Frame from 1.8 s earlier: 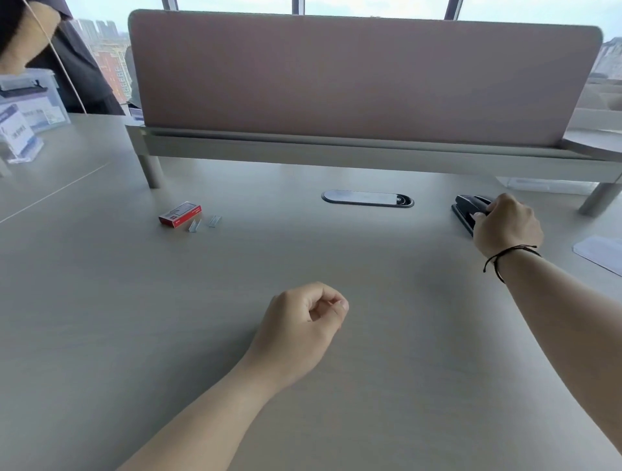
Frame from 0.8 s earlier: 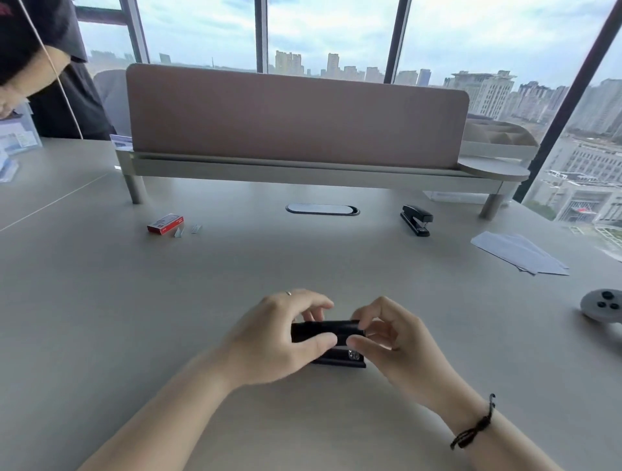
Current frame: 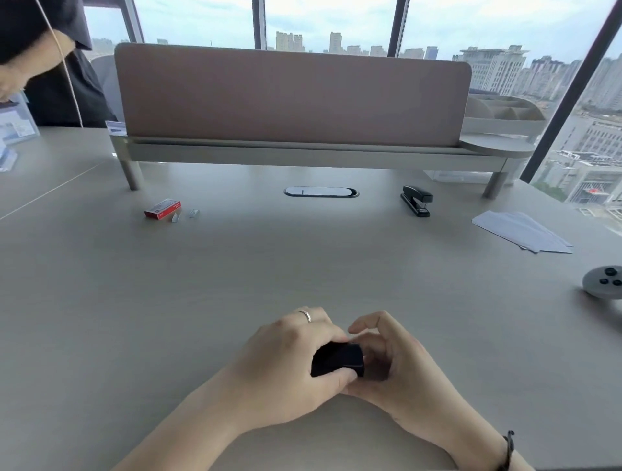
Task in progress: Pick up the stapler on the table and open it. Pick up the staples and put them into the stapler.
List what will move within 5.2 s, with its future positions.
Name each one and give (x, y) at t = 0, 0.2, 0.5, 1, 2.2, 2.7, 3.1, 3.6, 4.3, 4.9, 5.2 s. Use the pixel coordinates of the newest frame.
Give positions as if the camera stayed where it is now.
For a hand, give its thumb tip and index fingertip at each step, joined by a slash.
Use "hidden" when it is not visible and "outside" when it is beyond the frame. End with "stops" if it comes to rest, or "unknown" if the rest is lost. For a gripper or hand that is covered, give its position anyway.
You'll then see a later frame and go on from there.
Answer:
black stapler: (328, 359) (320, 355) (300, 367) (281, 371) hidden hidden hidden (301, 374) stops
strip of silver staples: (192, 214) (192, 214) (192, 214) (192, 214) (192, 214) (197, 212) (195, 221) (233, 232) (308, 316) (321, 356) (321, 359)
left hand: (358, 370)/(363, 336) (343, 349)/(344, 329) (259, 329)/(263, 302) (190, 396)/(191, 371) (161, 234)/(164, 234) (166, 234)/(171, 234) (172, 232)/(171, 229) (235, 237)/(223, 226) (302, 326)/(305, 323) (311, 365)/(309, 364) (312, 368)/(312, 364)
right hand: (338, 385)/(350, 339) (342, 386)/(349, 347) (342, 386)/(338, 348) (341, 384)/(335, 351) (195, 240)/(206, 225) (189, 216)/(197, 211) (194, 219)/(200, 220) (243, 229)/(229, 240) (318, 322)/(313, 302) (327, 364)/(323, 356) (329, 369)/(327, 359)

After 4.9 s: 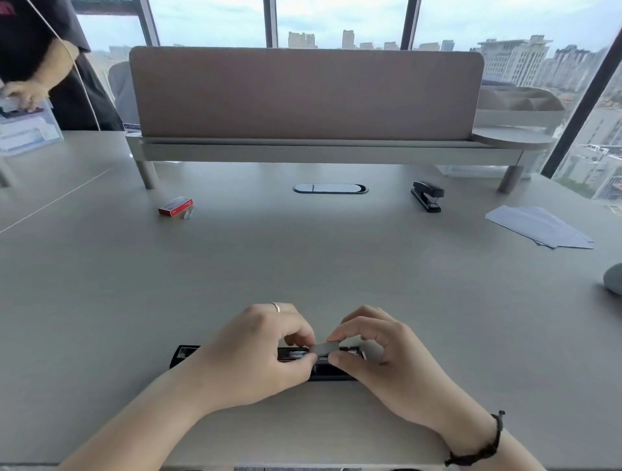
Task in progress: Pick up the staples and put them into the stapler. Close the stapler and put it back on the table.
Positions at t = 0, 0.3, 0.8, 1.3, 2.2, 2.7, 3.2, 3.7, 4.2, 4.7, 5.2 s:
black stapler: (313, 366) (313, 366) (314, 365) (318, 364) (296, 356) (314, 351) (321, 350) (323, 352) (320, 350) (322, 348) (326, 346)
strip of silver staples: (325, 348) (325, 351) (331, 354) (342, 353) (344, 353) (344, 353) hidden hidden hidden hidden hidden
left hand: (314, 356)/(313, 354) (315, 359)/(315, 355) (315, 361)/(317, 359) (327, 361)/(337, 352) (223, 368)/(232, 347) (302, 351)/(307, 298) (320, 362)/(325, 337) (323, 366)/(327, 343) (316, 361)/(323, 322) (307, 350)/(318, 320) (314, 357)/(322, 310)
right hand: (330, 356)/(327, 347) (332, 360)/(331, 351) (334, 370)/(333, 355) (333, 369)/(336, 355) (331, 370)/(335, 359) (333, 370)/(337, 358) (334, 371)/(343, 340) (339, 363)/(343, 345) (340, 369)/(345, 343) (344, 380)/(339, 344) (337, 361)/(340, 338)

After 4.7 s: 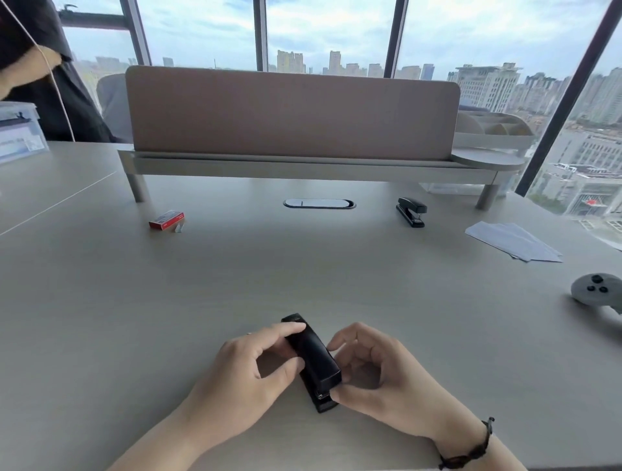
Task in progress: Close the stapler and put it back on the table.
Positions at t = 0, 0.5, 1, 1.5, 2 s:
black stapler: (313, 360) (315, 360) (353, 300) (385, 237) (394, 211)
left hand: (300, 361)/(310, 331) (307, 368)/(314, 322) (345, 303)/(348, 272) (383, 234)/(381, 220) (390, 210)/(390, 201)
right hand: (335, 389)/(331, 355) (329, 371)/(332, 349) (363, 305)/(363, 294) (394, 238)/(389, 230) (400, 212)/(401, 211)

